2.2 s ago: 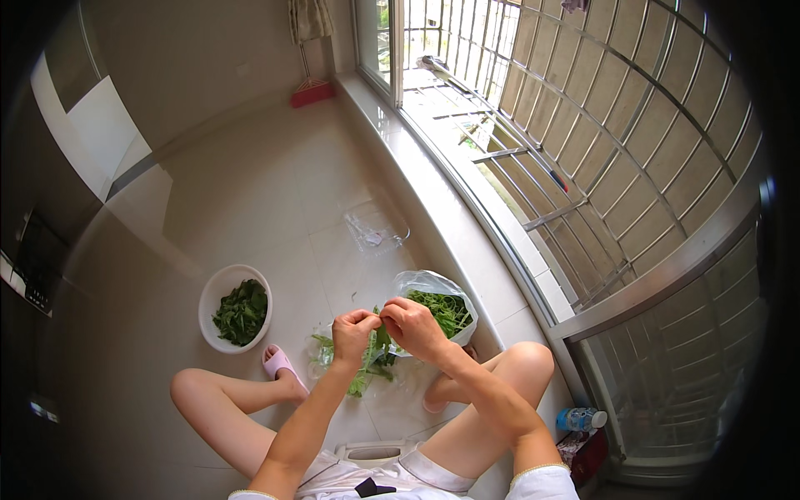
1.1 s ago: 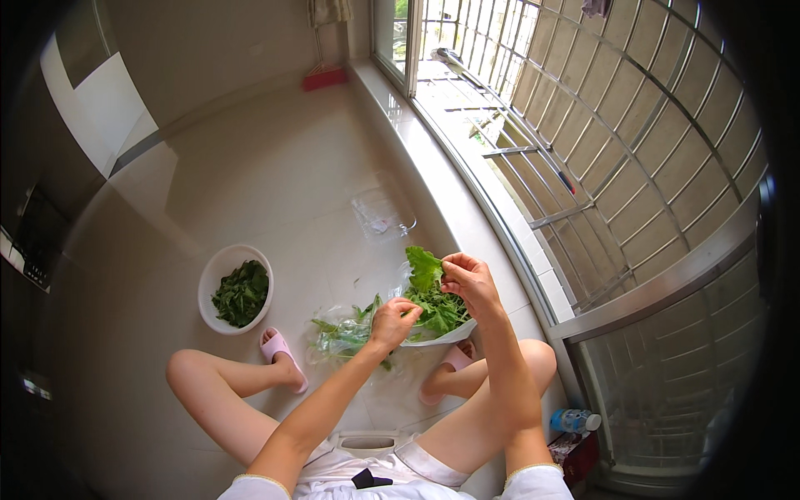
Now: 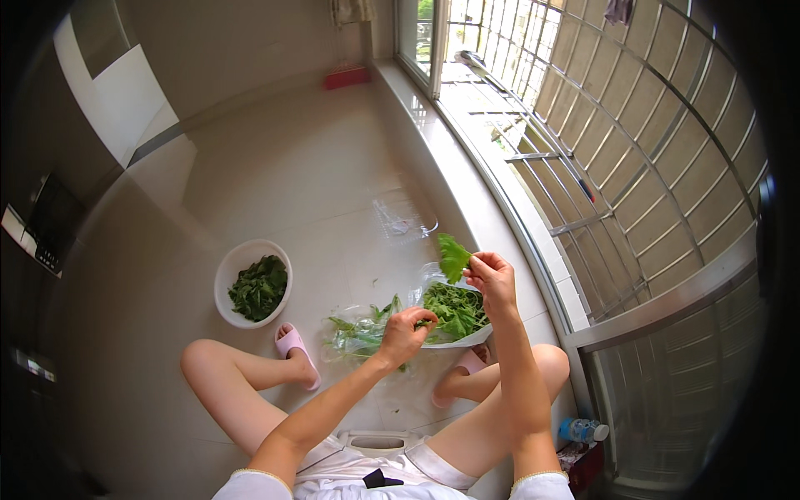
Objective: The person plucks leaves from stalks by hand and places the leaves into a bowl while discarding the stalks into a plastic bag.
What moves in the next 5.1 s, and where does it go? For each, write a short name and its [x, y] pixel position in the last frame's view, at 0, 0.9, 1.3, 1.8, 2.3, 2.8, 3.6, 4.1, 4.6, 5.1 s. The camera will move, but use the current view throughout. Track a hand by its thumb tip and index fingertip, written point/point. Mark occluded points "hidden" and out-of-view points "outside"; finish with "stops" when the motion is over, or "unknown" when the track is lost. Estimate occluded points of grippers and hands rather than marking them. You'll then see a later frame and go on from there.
broad green leaf: [452, 256] [273, 271] hidden hidden hidden hidden hidden hidden hidden hidden
short green stem piece: hidden hidden [335, 279] [373, 290] [386, 296] [387, 288] hidden hidden hidden hidden
left hand: [433, 324]/[434, 320] [380, 349]/[383, 351] [325, 285]/[331, 279] [350, 278]/[361, 278] [381, 304]/[382, 303] [386, 298]/[387, 294] [254, 266]/[258, 268] [285, 252]/[290, 245] [270, 269]/[278, 261] [279, 270]/[285, 265]
right hand: [474, 257]/[473, 257] [281, 260]/[282, 254] [346, 276]/[340, 277] [376, 303]/[372, 304] [396, 291]/[396, 289] [393, 293]/[393, 293] [475, 293]/[471, 290] [443, 333]/[434, 329] [409, 418]/[406, 414] [404, 426]/[402, 424]

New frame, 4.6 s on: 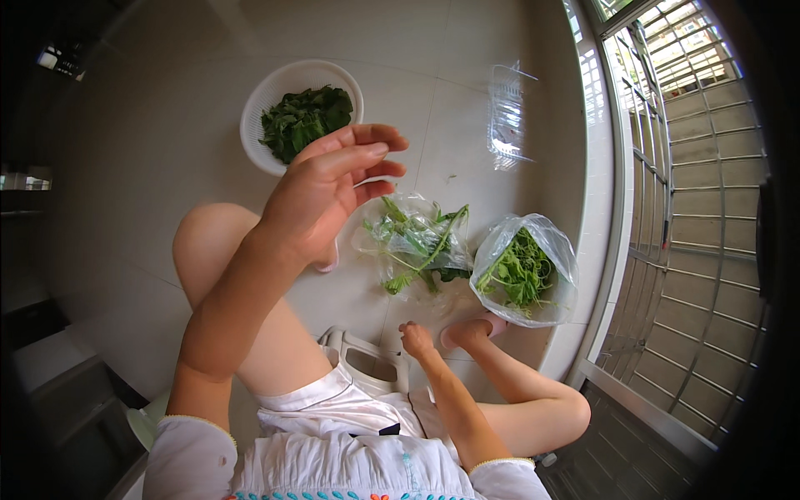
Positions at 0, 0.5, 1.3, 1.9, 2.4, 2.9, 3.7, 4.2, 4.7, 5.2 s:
long green vine stalk: [431, 255] [431, 255] [431, 255] [438, 254] [446, 239] [456, 237] [493, 229] [498, 214] [508, 213] [519, 221]
left hand: [379, 149]/[393, 137] [380, 146]/[390, 139] [462, 143]/[477, 140] [378, 126]/[398, 119] [381, 147]/[398, 144] [485, 233]/[493, 215] [479, 193]/[476, 192] [477, 193]/[477, 196] [479, 190]/[482, 190] [486, 198]/[489, 196]
right hand: [404, 336]/[402, 330] [394, 339]/[392, 335] [539, 276]/[538, 268] [450, 245]/[450, 248] [443, 252]/[449, 251] [459, 242]/[462, 240] [519, 234]/[521, 230] [513, 226]/[513, 220] [521, 213]/[518, 212] [530, 207]/[527, 206]

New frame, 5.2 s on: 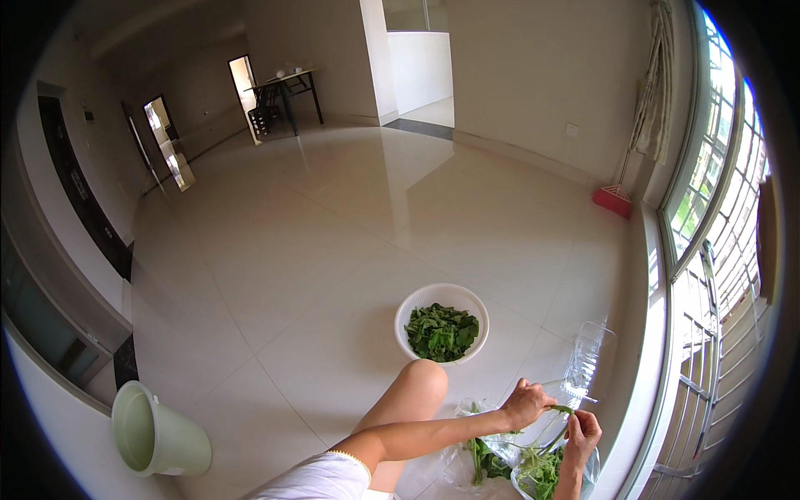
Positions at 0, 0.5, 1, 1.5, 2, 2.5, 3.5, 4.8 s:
long green vine stalk: [565, 422] [569, 422] [564, 423] [559, 426] [541, 433] [515, 448] [568, 436] [569, 440]
right hand: [575, 416]/[573, 416] [582, 413]/[579, 413] [574, 417]/[570, 416] [568, 419]/[565, 418] [555, 417]/[552, 423] [557, 419]/[560, 414] [558, 425]/[552, 422] [547, 424]/[545, 426]

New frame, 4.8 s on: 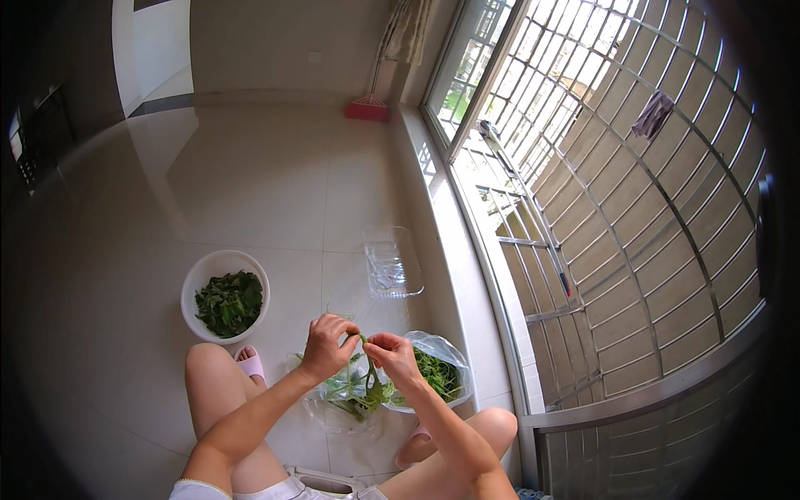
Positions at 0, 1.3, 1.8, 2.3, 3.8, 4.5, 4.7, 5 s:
long green vine stalk: [370, 365] [357, 356] [362, 355] [358, 357] [368, 328] [359, 349] [354, 359] [343, 363]
left hand: [357, 339]/[355, 334] [354, 341]/[355, 339] [354, 340]/[351, 337] [349, 336]/[351, 337] [340, 335]/[337, 330] [351, 342]/[350, 339] [347, 347]/[351, 341] [346, 341]/[350, 333]
right hand: [365, 344]/[366, 347] [360, 349]/[357, 349] [359, 347]/[358, 349] [356, 349]/[359, 346] [387, 332]/[390, 328] [371, 345]/[373, 338] [372, 347]/[369, 341] [367, 348]/[362, 344]

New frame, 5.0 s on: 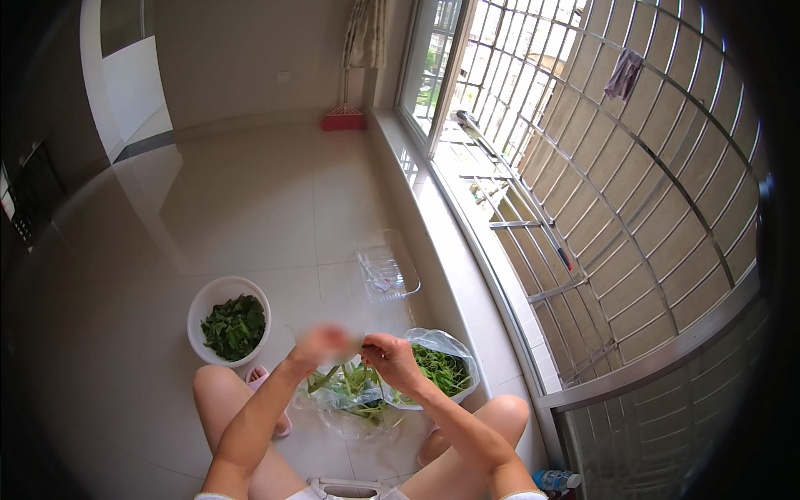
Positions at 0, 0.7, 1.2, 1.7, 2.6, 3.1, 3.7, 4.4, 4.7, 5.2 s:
long green vine stalk: [344, 369] [337, 369] [332, 369] [413, 346] hidden hidden hidden hidden hidden hidden
leafy green shoot with tendrils: hidden [389, 341] [572, 284] [568, 302] [511, 324] [518, 319] [486, 328] [389, 391] stops
left hand: [344, 347]/[347, 339] [363, 348]/[364, 344] [342, 337]/[339, 336] [387, 301]/[384, 303] [365, 385]/[373, 365] [382, 378]/[383, 376] [418, 372]/[420, 364] [393, 375]/[389, 367] [382, 378]/[378, 372] [372, 375]/[373, 368]
right hand: [364, 351]/[359, 347] [416, 323]/[412, 318] [609, 298]/[610, 291] [601, 314]/[602, 309] [548, 321]/[548, 317] [558, 318]/[558, 313] [509, 318]/[507, 311] [403, 355]/[399, 353] [399, 362]/[393, 359] [392, 370]/[392, 375]

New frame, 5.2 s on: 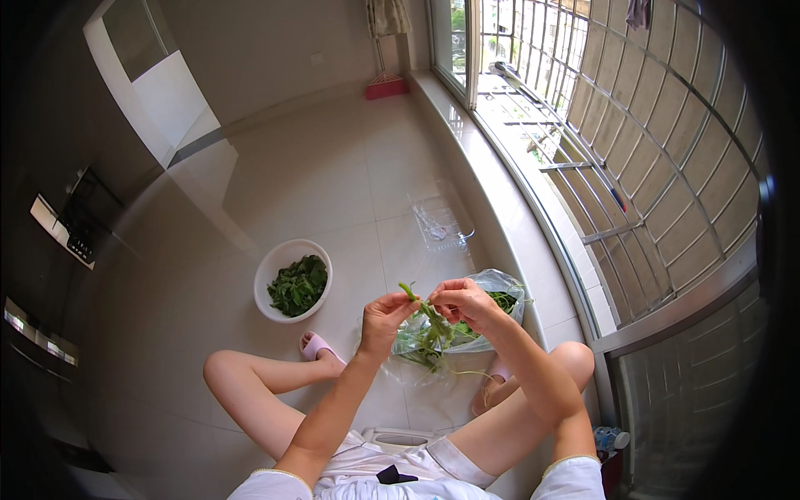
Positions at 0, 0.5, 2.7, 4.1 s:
leafy green shoot with tendrils: [429, 317] [404, 320] [418, 323] [396, 321]
left hand: [416, 304]/[417, 297] [402, 303]/[404, 297] [413, 299]/[414, 290] [371, 304]/[371, 298]
right hand: [435, 299]/[435, 304] [442, 289]/[435, 288] [422, 301]/[421, 298] [495, 316]/[493, 317]

